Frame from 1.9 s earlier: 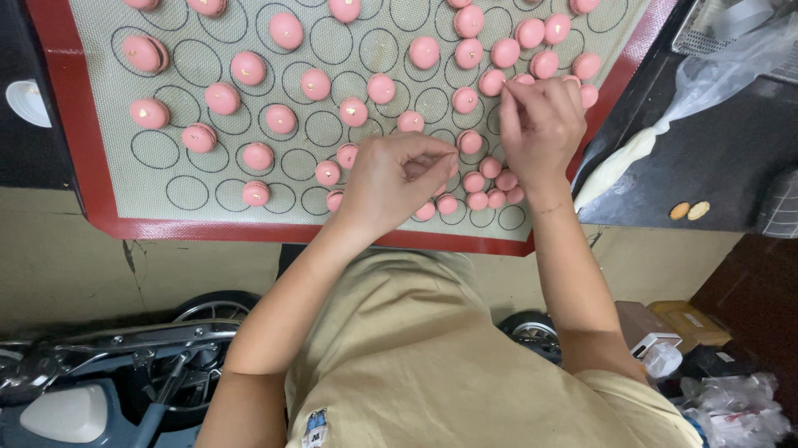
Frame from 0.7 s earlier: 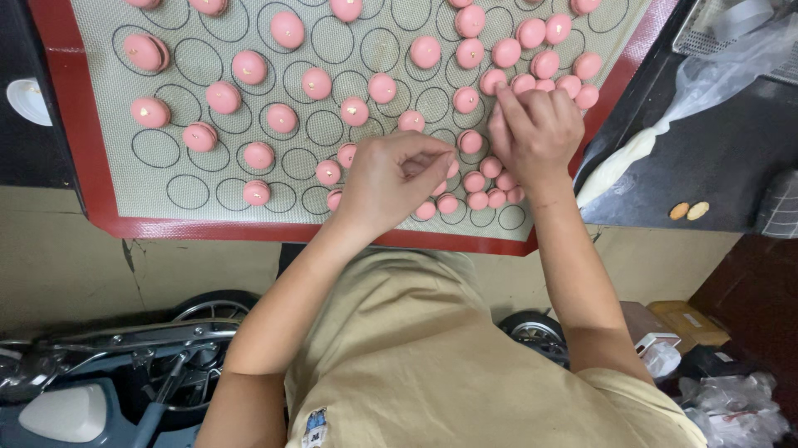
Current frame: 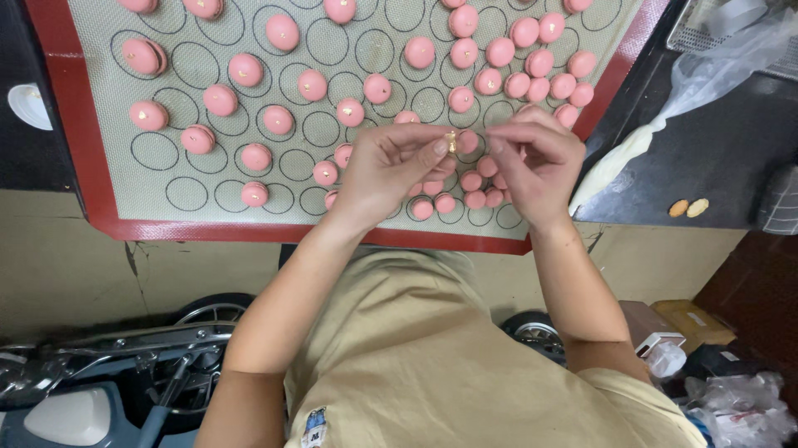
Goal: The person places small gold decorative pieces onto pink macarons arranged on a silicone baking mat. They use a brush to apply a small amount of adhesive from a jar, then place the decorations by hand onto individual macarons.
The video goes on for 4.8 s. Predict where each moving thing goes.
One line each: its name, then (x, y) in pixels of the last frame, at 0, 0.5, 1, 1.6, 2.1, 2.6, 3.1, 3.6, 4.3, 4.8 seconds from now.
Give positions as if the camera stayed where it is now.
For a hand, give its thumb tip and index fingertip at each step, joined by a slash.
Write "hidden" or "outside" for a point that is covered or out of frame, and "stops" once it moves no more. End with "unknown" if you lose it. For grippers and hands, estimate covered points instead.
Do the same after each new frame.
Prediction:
small gold leaf flake: hidden hidden hidden hidden hidden hidden (505, 114) (508, 50) stops
left hand: (441, 146)/(456, 128) (455, 154)/(472, 133) (451, 155)/(464, 132) (451, 143)/(464, 126) (454, 146)/(468, 128) (453, 143)/(467, 129) (444, 142)/(461, 128) (436, 146)/(452, 131) (433, 143)/(449, 130) (433, 143)/(446, 128)
right hand: (491, 140)/(491, 128) (471, 150)/(473, 137) (466, 150)/(469, 142) (471, 149)/(467, 138) (467, 144)/(468, 139) (481, 141)/(477, 142) (528, 116)/(509, 114) (513, 79)/(510, 54) (523, 78)/(522, 55) (509, 84)/(512, 55)

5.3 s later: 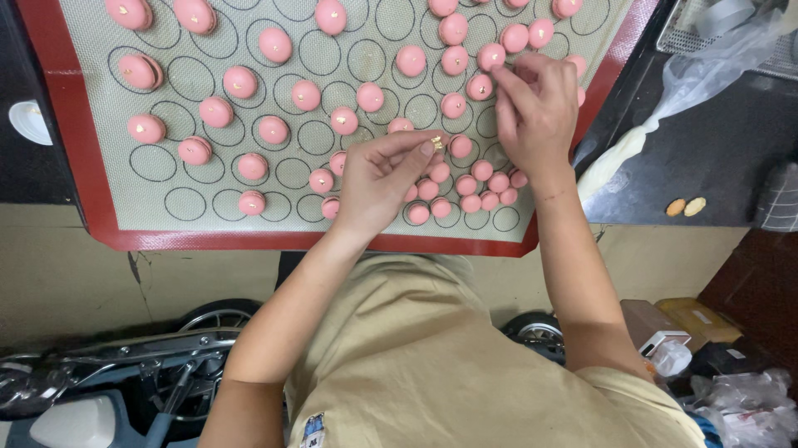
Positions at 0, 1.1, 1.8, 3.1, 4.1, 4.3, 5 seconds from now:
gold leaf piece: (438, 143) (450, 147) (455, 149) (466, 160) (464, 153) (461, 153) hidden
left hand: (428, 148)/(442, 134) (444, 153)/(457, 136) (443, 152)/(454, 138) (455, 169)/(458, 168) (458, 162)/(461, 161) (455, 159)/(460, 151) (445, 162)/(451, 154)
right hand: (501, 88)/(497, 68) (459, 161)/(455, 147) (465, 152)/(460, 147) (475, 155)/(470, 158) (475, 155)/(472, 154) (487, 137)/(483, 135) (526, 34)/(527, 28)

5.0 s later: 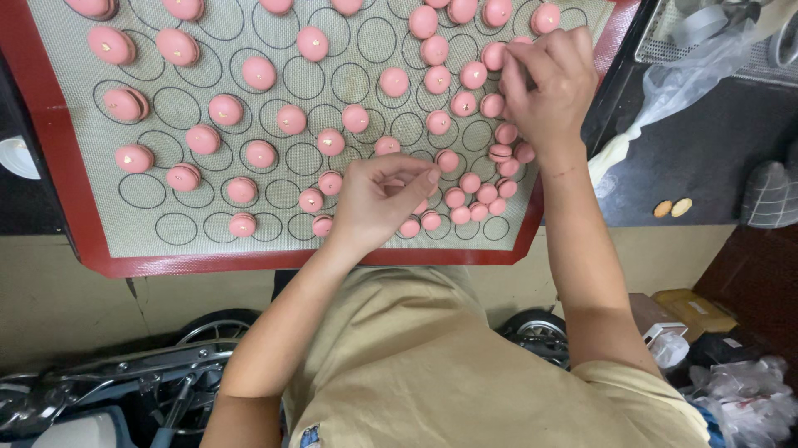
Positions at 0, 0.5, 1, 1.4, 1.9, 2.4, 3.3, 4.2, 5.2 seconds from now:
gold leaf piece: hidden hidden hidden hidden hidden (433, 165) (452, 166) (465, 169) (467, 165)
left hand: (432, 179)/(438, 171) (429, 174)/(435, 170) (428, 172)/(433, 166) (428, 172)/(433, 166) (426, 170)/(432, 166) (423, 169)/(438, 157) (442, 175)/(455, 152) (458, 172)/(468, 159) (460, 169)/(471, 153)
right hand: (506, 51)/(507, 46) (502, 62)/(499, 53) (499, 73)/(498, 57) (501, 75)/(502, 55) (500, 74)/(502, 51) (513, 96)/(516, 89) (463, 169)/(461, 158) (485, 172)/(479, 170) (483, 176)/(476, 167)

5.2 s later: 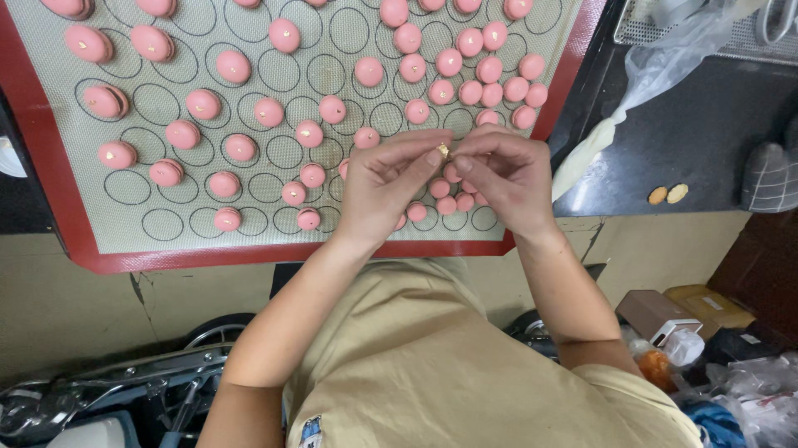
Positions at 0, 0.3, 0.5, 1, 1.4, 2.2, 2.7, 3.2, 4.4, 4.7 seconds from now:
left hand: (436, 155)/(447, 139) (438, 158)/(450, 140) (439, 159)/(450, 140) (435, 168)/(446, 156) (440, 162)/(451, 157) (427, 154)/(435, 146) (420, 161)/(428, 153) (414, 158)/(422, 150) stops
right hand: (460, 161)/(453, 152) (453, 162)/(450, 153) (453, 163)/(452, 155) (451, 169)/(451, 163) (454, 169)/(452, 164) (498, 128)/(483, 121) (490, 61)/outside (487, 56)/(545, 6) stops

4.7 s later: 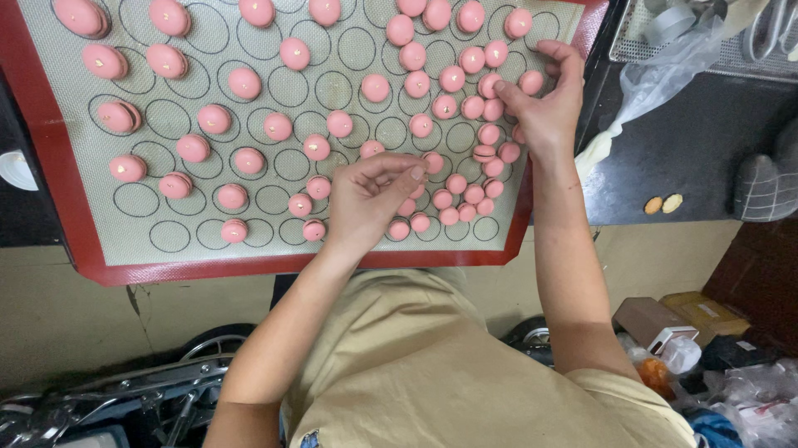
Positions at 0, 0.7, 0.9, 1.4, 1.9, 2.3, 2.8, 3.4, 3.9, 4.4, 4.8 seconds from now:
gold leaf piece: hidden (447, 173) (440, 158) (448, 158) (444, 157) (448, 169) (446, 168) (432, 168) (428, 174) stops
left hand: (419, 173)/(427, 163) (443, 172)/(449, 159) (428, 154)/(444, 149) (435, 158)/(450, 148) (431, 161)/(444, 148) (442, 172)/(447, 164) (438, 169)/(442, 160) (429, 168)/(433, 162) (423, 177)/(425, 171) stops
right hand: (489, 73)/(539, 27) (515, 82)/(519, 72) (489, 146)/(487, 139) (460, 163)/(454, 157) (455, 161)/(453, 160) (453, 174)/(453, 170) (460, 167)/(453, 164) (493, 137)/(514, 134) (479, 104)/(510, 116) (477, 97)/(507, 110) (479, 96)/(513, 111)

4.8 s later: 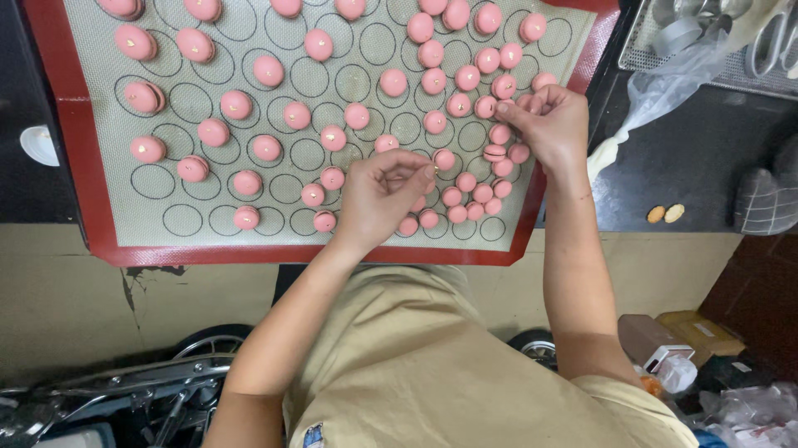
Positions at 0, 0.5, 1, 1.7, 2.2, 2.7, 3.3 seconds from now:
gold leaf piece: (435, 168) (433, 171) (448, 171) (452, 172) (455, 170) (455, 180) (455, 183)
left hand: (431, 173)/(433, 166) (427, 175)/(431, 171) (441, 170)/(444, 168) (446, 178)/(449, 171) (449, 177)/(454, 168) (452, 188)/(447, 183) (456, 192)/(451, 186)
right hand: (493, 96)/(525, 111) (490, 98)/(520, 114) (459, 177)/(456, 166) (457, 176)/(457, 172) (464, 174)/(461, 167) (462, 188)/(459, 173) (462, 191)/(460, 180)

